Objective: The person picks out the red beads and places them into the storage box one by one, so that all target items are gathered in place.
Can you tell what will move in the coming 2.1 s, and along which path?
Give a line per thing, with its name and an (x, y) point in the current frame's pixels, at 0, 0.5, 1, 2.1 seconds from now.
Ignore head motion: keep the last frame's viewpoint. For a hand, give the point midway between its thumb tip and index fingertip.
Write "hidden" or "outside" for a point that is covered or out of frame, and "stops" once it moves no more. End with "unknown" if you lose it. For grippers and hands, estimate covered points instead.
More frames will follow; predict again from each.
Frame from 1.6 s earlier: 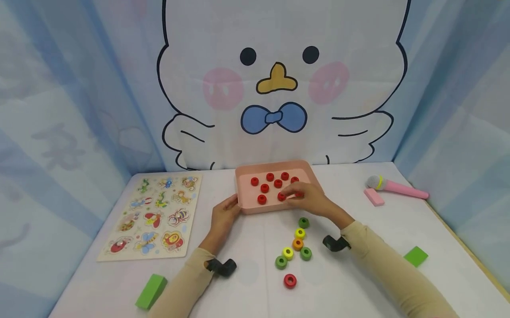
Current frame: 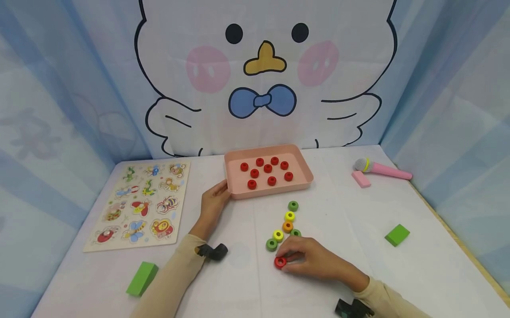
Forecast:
red bead: (280, 262) (278, 241) (261, 183) (240, 177)
right hand: (281, 263) (278, 239) (264, 183) (241, 175)

